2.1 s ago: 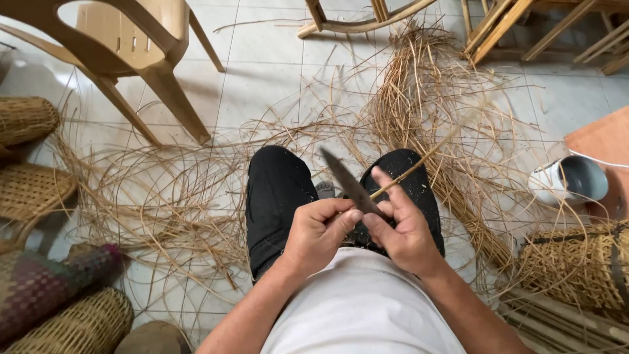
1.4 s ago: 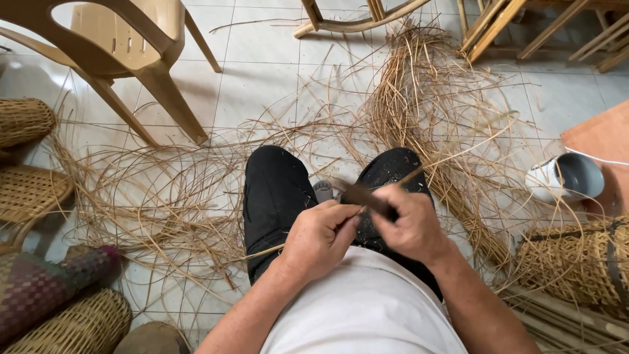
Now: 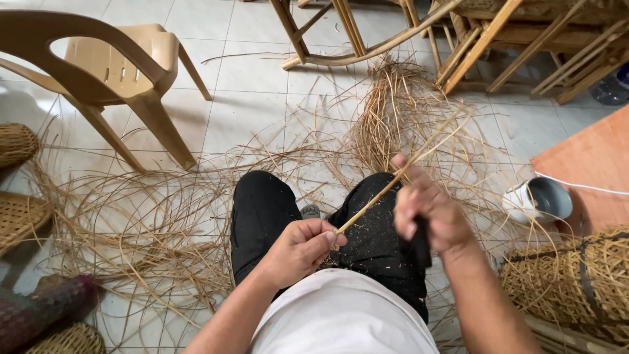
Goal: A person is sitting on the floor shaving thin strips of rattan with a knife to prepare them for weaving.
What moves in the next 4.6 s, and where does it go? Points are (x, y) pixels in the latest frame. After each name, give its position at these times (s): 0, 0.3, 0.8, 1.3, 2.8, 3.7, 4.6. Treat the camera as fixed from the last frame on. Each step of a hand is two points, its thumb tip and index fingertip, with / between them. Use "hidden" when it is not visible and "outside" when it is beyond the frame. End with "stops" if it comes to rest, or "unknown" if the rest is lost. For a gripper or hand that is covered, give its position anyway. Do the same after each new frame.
knife with black handle: (419, 224) (430, 199) (395, 251) (400, 237) (383, 225) (436, 190) (354, 233)
long thin rattan strip: (383, 192) (383, 195) (383, 191) (385, 189) (413, 198) (391, 200) (385, 182)
left hand: (332, 235)/(341, 244) (330, 240)/(340, 246) (335, 236)/(344, 244) (335, 240)/(343, 246) (367, 227)/(375, 221) (333, 243)/(331, 252) (342, 236)/(356, 243)
right hand: (411, 202)/(396, 156) (429, 183)/(415, 146) (384, 238)/(361, 200) (390, 225)/(371, 192) (394, 253)/(372, 206) (439, 192)/(423, 164) (361, 253)/(349, 207)

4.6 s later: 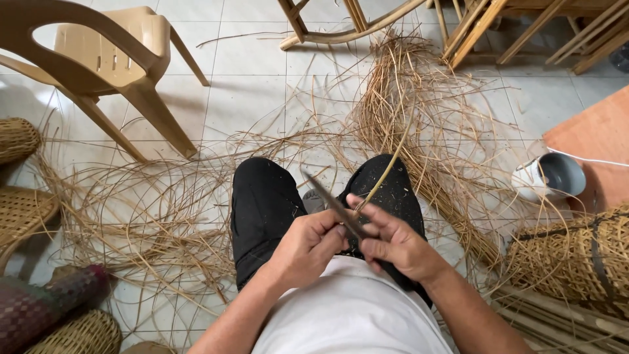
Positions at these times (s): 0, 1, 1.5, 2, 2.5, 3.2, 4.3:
knife with black handle: (354, 226) (345, 217) (360, 229) (355, 222) (358, 207) (341, 218) (387, 180)
long thin rattan strip: (385, 174) (388, 173) (385, 177) (373, 173) (387, 168) (397, 183) (379, 169)
left hand: (341, 230)/(356, 237) (351, 233)/(364, 216) (343, 222)/(349, 218) (350, 245)/(358, 210) (341, 223)/(349, 215) (340, 224)/(339, 228) (334, 211)/(348, 209)
right hand: (362, 247)/(348, 200) (357, 245)/(350, 195) (363, 238)/(346, 195) (363, 243)/(348, 197) (362, 225)/(353, 193) (364, 239)/(346, 206) (395, 194)/(373, 156)

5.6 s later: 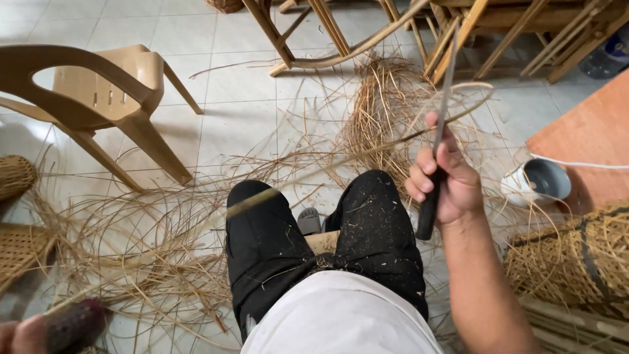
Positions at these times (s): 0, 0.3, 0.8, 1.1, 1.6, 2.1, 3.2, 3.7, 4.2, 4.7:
knife with black handle: (438, 138) (402, 158) (411, 162) (414, 158) (316, 245) (387, 182) (361, 247) (352, 242) (326, 245) (355, 216)
long thin rattan strip: (329, 166) (383, 159) (353, 212) (355, 208) (345, 204) (347, 217) (353, 215) (363, 213) (360, 197) (360, 197)
right hand: (441, 153)/(428, 119) (410, 176)/(392, 143) (420, 178)/(392, 148) (420, 167)/(395, 141) (338, 254)/(316, 221) (388, 201)/(367, 174) (357, 245)/(337, 217) (359, 245)/(339, 219) (343, 251)/(326, 223) (361, 231)/(346, 194)

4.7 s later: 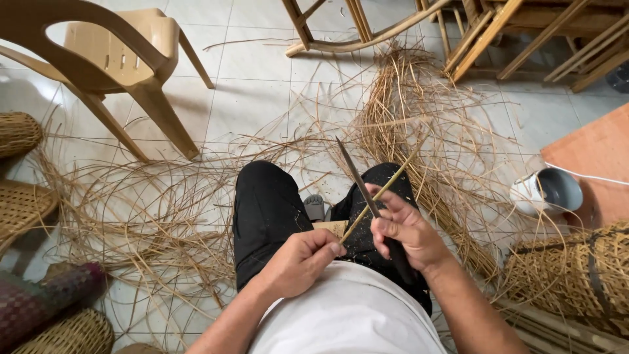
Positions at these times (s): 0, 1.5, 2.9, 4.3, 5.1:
knife with black handle: (374, 209) (341, 219) (353, 223) (404, 208) (416, 223)
left hand: (334, 247)/(342, 253) (360, 232)/(368, 230) (338, 234)/(352, 225) (338, 235)/(346, 231) (328, 241)/(333, 246)
right hand: (379, 225)/(367, 186) (355, 247)/(345, 201) (366, 247)/(366, 210) (397, 213)/(382, 178) (406, 217)/(391, 176)

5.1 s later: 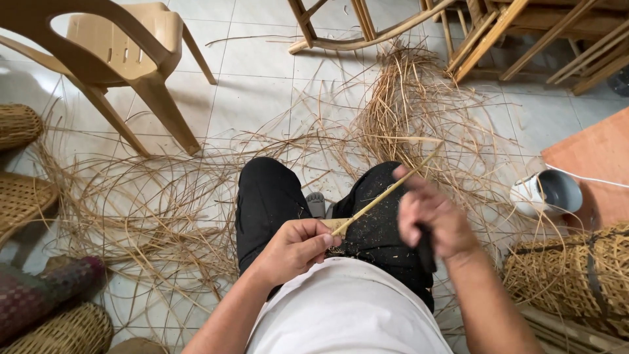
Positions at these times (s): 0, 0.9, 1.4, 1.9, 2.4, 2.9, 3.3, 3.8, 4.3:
knife with black handle: (420, 221) (412, 222) (353, 242) (404, 218) (386, 252) (408, 239) (412, 224) (420, 213) (418, 207)
long thin rattan strip: (377, 200) (386, 187) (387, 201) (384, 196) (386, 195) (392, 190) (391, 191) stops
right hand: (409, 215)/(394, 175) (401, 210)/(384, 178) (370, 250)/(350, 215) (396, 218)/(381, 181) (381, 238)/(362, 200) (393, 226)/(374, 195) (394, 213)/(376, 186) (409, 198)/(391, 167) (407, 196)/(392, 168)

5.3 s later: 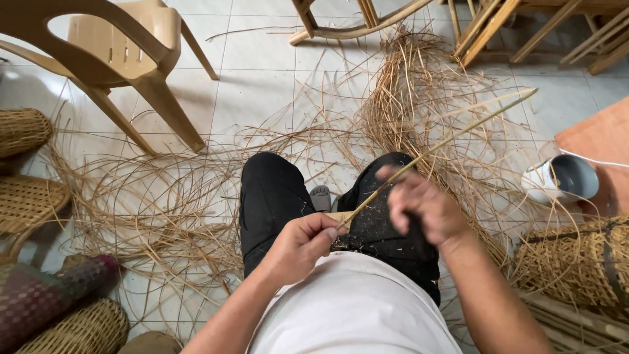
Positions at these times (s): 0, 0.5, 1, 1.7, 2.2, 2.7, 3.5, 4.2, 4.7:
knife with black handle: (413, 218) (358, 227) (348, 217) (341, 214) (335, 216) (358, 208) (428, 192) (370, 204) (404, 226)
long thin rattan strip: (391, 180) (399, 181) (405, 179) (389, 179) (384, 177) (393, 176) (388, 179) (391, 185) (386, 182)
left hand: (333, 234)/(342, 237) (344, 229)/(351, 236) (345, 224)/(354, 227) (352, 229)/(352, 238) (355, 232)/(357, 232) (341, 228)/(351, 226) (333, 234)/(342, 225) (337, 231)/(343, 239) (333, 233)/(343, 244)
right hand: (396, 202)/(380, 176) (369, 233)/(350, 204) (360, 235)/(347, 203) (354, 238)/(346, 197) (352, 240)/(341, 196) (364, 229)/(347, 198) (423, 173)/(409, 152) (376, 215)/(357, 195) (389, 210)/(373, 187)

